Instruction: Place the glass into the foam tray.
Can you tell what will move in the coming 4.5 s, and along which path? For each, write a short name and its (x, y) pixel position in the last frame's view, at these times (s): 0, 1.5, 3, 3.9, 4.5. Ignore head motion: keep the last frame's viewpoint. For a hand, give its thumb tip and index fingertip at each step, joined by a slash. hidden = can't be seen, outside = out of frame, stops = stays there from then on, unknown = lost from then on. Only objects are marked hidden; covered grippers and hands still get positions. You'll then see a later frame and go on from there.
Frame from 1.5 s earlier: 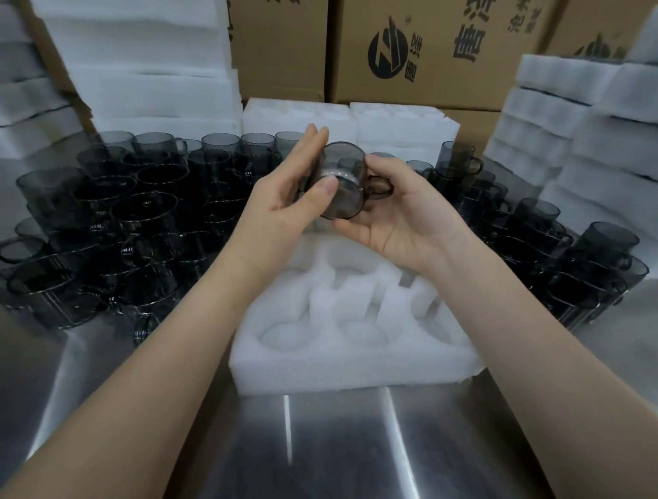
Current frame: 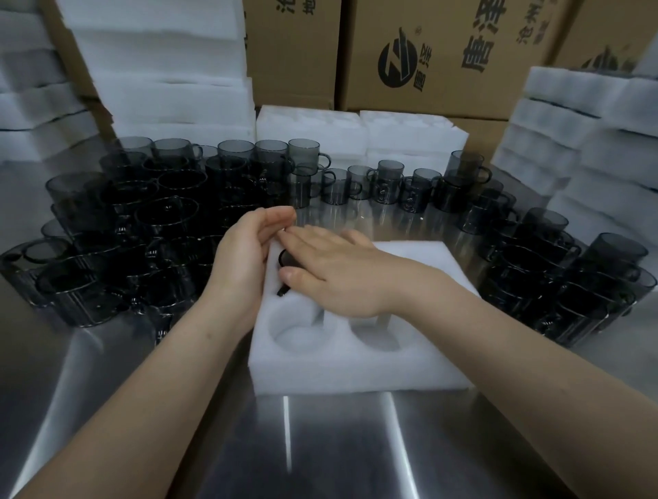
smoky glass mug: (291, 261) (320, 264) stops
smoky glass mug: (304, 155) (327, 188) (331, 221) (327, 206) (344, 210)
left hand: (269, 215)/(295, 210) (349, 247)/(309, 168) (356, 256)/(348, 200) (354, 238)/(337, 173) (370, 250)/(363, 181)
right hand: (282, 267)/(280, 229) (321, 192)/(338, 197) (307, 210)/(346, 203) (346, 200)/(328, 180) (364, 179)/(357, 184)

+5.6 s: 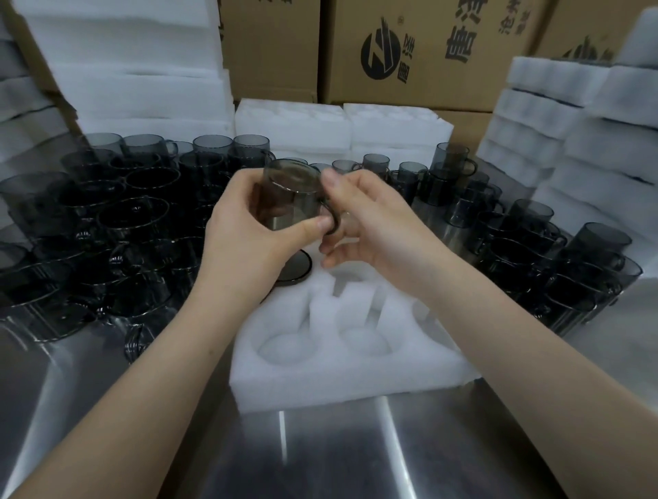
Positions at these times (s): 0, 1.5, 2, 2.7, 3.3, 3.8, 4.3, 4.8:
smoky glass mug: (292, 196) (314, 183) (326, 195) (329, 199) (337, 199) (346, 205) (337, 200) (322, 183)
left hand: (331, 222)/(297, 181) (328, 212)/(294, 159) (319, 204)/(329, 142) (335, 238)/(332, 166) (338, 249)/(330, 169) (360, 250)/(353, 168) (365, 235)/(345, 167) (343, 216)/(301, 180)
right hand: (320, 177)/(327, 202) (368, 145)/(353, 196) (334, 168)/(309, 166) (350, 156)/(311, 186) (348, 153)/(293, 188) (347, 162)/(308, 175) (352, 165)/(331, 194) (336, 173)/(312, 168)

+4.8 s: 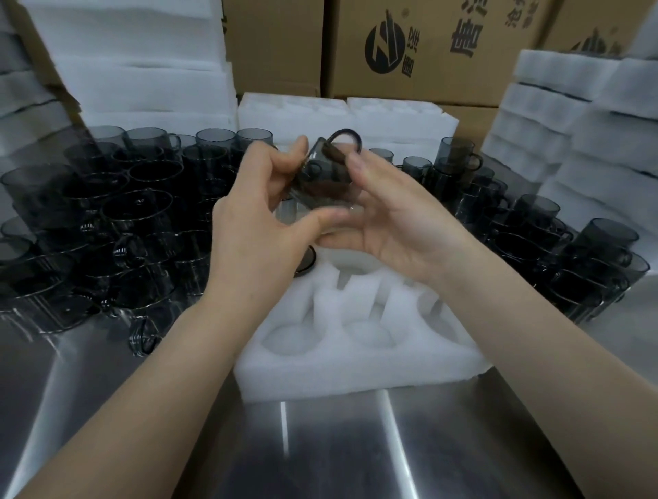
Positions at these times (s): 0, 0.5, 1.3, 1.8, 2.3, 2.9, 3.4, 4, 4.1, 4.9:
smoky glass mug: (327, 176) (351, 249) (354, 254) stops
smoky glass mug: (455, 155) (455, 155) (455, 155) (451, 153) (448, 151) (342, 164) (337, 195) (319, 180) (320, 185) (322, 169)
left hand: (348, 208)/(306, 171) (294, 205)/(313, 211) (291, 210)/(312, 209) (291, 215)/(316, 217) (293, 217)/(318, 218) (347, 214)/(317, 148) (354, 224)/(346, 167) (347, 208)/(327, 158) (348, 214)/(330, 158) (350, 176)/(311, 149)
right hand: (341, 165)/(316, 160) (362, 240)/(318, 250) (315, 274)/(308, 224) (440, 139)/(449, 121) (454, 157)/(465, 155) (349, 137)/(361, 157) (323, 202)/(344, 183) (343, 181)/(333, 160) (331, 202)/(334, 170) (353, 156)/(320, 160)

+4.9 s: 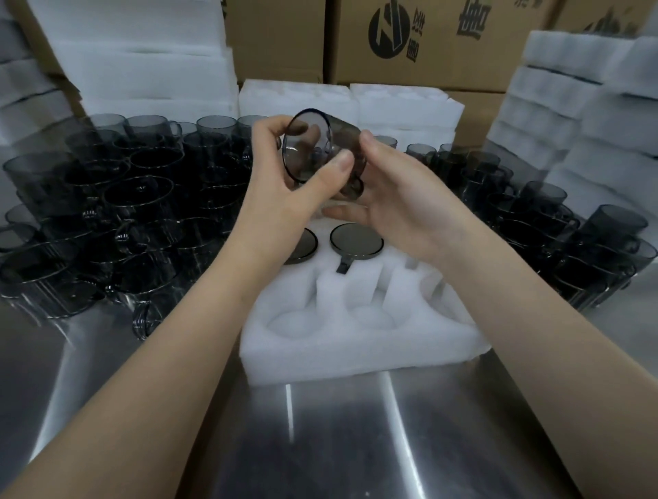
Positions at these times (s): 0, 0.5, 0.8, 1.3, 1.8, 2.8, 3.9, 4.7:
smoky glass mug: (321, 150) (338, 182) (353, 187) (332, 178) (318, 155) (312, 155) (331, 151) (357, 165)
left hand: (350, 159)/(311, 133) (360, 221)/(354, 160) (368, 227)/(359, 157) (350, 214)/(345, 157) (344, 175)/(316, 137) (316, 141)/(297, 144) (326, 150)/(306, 124) (355, 209)/(351, 135)
right hand: (353, 140)/(320, 146) (339, 170)/(348, 154) (360, 136)/(355, 159) (347, 171)/(342, 147) (359, 134)/(359, 159) (344, 162)/(329, 172) (350, 139)/(337, 136) (385, 128)/(346, 135)

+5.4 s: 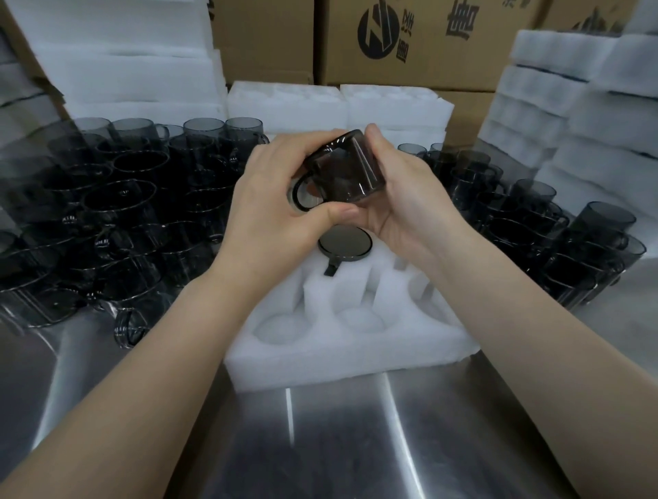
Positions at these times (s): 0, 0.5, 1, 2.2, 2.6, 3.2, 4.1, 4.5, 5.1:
smoky glass mug: (345, 169) (337, 176) (351, 174) (328, 173) (330, 168) (406, 234) (401, 260) (400, 253) (397, 242)
left hand: (358, 205)/(339, 138) (365, 209)/(336, 122) (355, 214)/(348, 134) (343, 197)/(323, 117) (314, 167)/(310, 121) (315, 187)/(322, 197) (319, 194)/(327, 207) (322, 195)/(331, 209) (319, 198)/(327, 213)
right hand: (365, 130)/(328, 155) (349, 132)/(305, 158) (353, 134)/(313, 145) (370, 132)/(310, 163) (367, 126)/(333, 149) (388, 225)/(387, 212) (361, 227)/(369, 225) (342, 236)/(357, 206) (406, 177)/(402, 177)

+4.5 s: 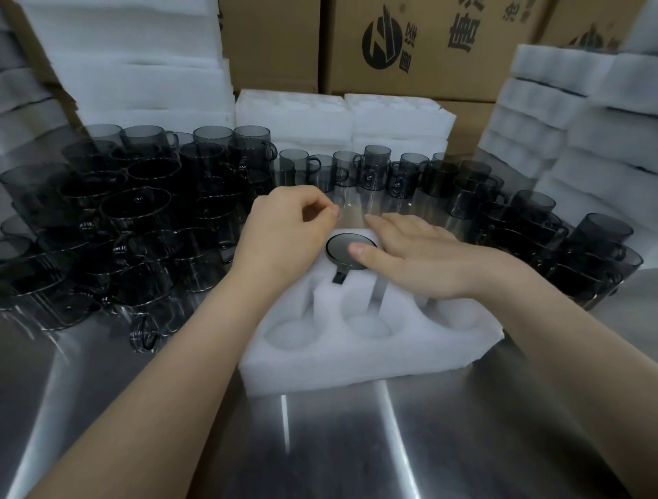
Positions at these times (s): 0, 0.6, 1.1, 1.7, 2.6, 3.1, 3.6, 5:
smoky glass mug: (402, 180) (399, 179) (370, 163) (316, 186) (316, 184) (328, 186) (319, 188) (316, 169)
left hand: (331, 205)/(339, 218) (328, 208)/(335, 222) (343, 212)/(331, 168) (336, 208)/(325, 159) (343, 209)/(331, 160) (361, 214)/(325, 162) (341, 219)/(323, 161) (342, 181)/(322, 154)
right hand: (350, 245)/(363, 215) (410, 186)/(406, 186) (372, 173)/(374, 170) (314, 207)/(323, 167) (321, 197)/(328, 166) (359, 133)/(341, 164) (328, 183)/(329, 159) (346, 144)/(329, 180)

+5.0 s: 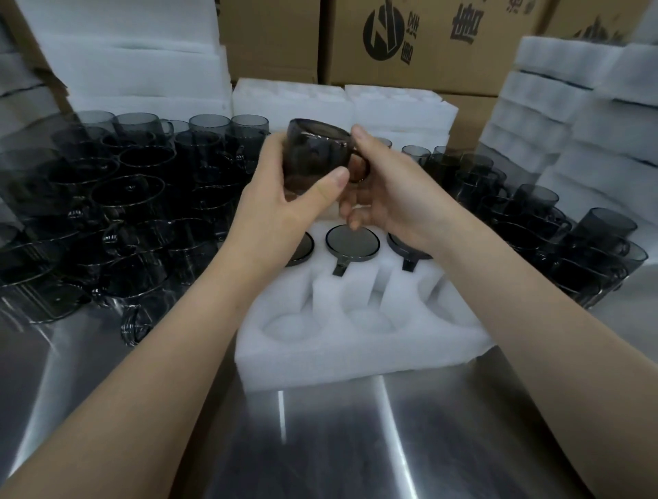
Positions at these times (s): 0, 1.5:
left hand: (344, 169)/(323, 141) (314, 160)/(296, 118)
right hand: (348, 132)/(329, 170) (345, 136)/(330, 146)

